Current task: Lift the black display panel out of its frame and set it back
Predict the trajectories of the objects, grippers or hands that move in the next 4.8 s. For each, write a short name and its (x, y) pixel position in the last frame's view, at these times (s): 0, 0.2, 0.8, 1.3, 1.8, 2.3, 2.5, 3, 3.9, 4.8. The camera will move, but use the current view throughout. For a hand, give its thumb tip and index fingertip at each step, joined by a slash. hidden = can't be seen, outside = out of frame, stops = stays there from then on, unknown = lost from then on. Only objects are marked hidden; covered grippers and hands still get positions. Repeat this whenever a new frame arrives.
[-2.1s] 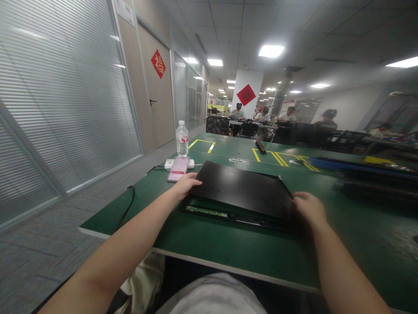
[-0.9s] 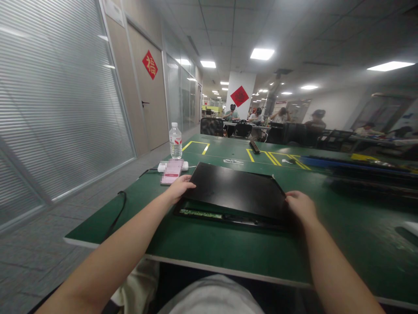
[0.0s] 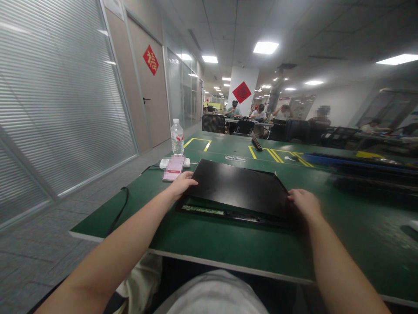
left hand: (198, 184)/(198, 176) (198, 184)/(198, 176) (200, 179)/(198, 173) (199, 181)/(199, 174) (201, 185)/(199, 183) (199, 187)/(198, 185) stops

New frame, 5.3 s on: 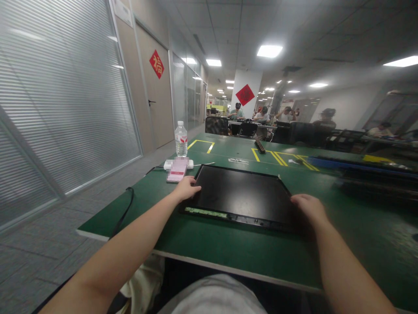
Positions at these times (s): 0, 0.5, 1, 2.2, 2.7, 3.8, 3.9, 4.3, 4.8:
left hand: (200, 188)/(199, 188) (202, 191)/(198, 188) (205, 195)/(203, 182) (200, 207)/(212, 195) (200, 208)/(212, 194) (191, 188)/(201, 185) (190, 188)/(201, 185) (191, 187)/(199, 181) (192, 186)/(198, 185)

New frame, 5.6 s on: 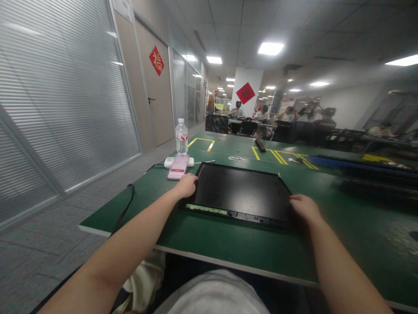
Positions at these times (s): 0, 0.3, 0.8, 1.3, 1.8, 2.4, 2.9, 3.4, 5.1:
black display panel: (241, 189) (241, 189) (241, 189) (241, 187) (240, 185) (240, 185) (240, 186) (241, 185) (254, 181)
left hand: (192, 184)/(199, 183) (191, 185)/(199, 181) (192, 184)/(200, 179) (195, 181)/(201, 169) (199, 175)/(197, 165) (202, 176)/(204, 170) (200, 177)/(202, 172) (206, 179)/(204, 173) (203, 176)/(203, 173)
right hand: (292, 202)/(289, 199) (291, 202)/(289, 199) (291, 201)/(289, 199) (292, 202)/(289, 199) (292, 202)/(289, 199) (292, 202)/(289, 199) (291, 203)/(289, 200) (291, 202)/(288, 199) (305, 187)/(301, 186)

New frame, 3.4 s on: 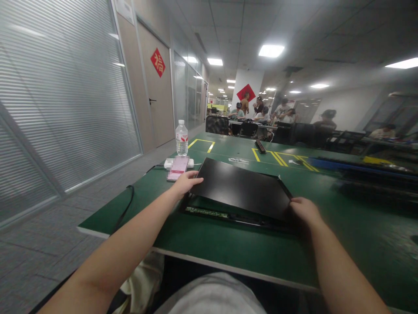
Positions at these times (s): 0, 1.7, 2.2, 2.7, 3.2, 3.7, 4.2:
black display panel: (241, 187) (254, 183) (286, 176) (305, 184) (326, 193) (321, 193) (319, 192)
left hand: (206, 181)/(204, 175) (203, 178)/(203, 175) (203, 187)/(204, 182) (203, 191)/(205, 186) stops
right hand: (291, 204)/(288, 202) (304, 189)/(301, 189) (327, 191)/(320, 183) unknown

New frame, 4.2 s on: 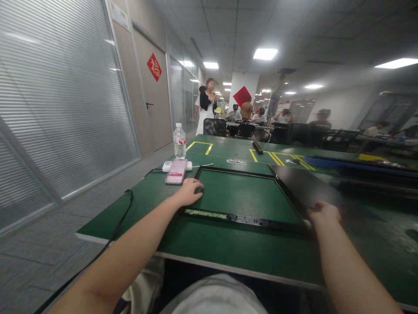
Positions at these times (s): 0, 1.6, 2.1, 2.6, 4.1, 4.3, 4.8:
black display panel: (317, 190) hidden (251, 179) (234, 181) (240, 189) stops
left hand: (201, 194)/(203, 190) (196, 173)/(197, 170) (194, 171)/(197, 171) (189, 169)/(192, 163) (199, 186)/(203, 177) stops

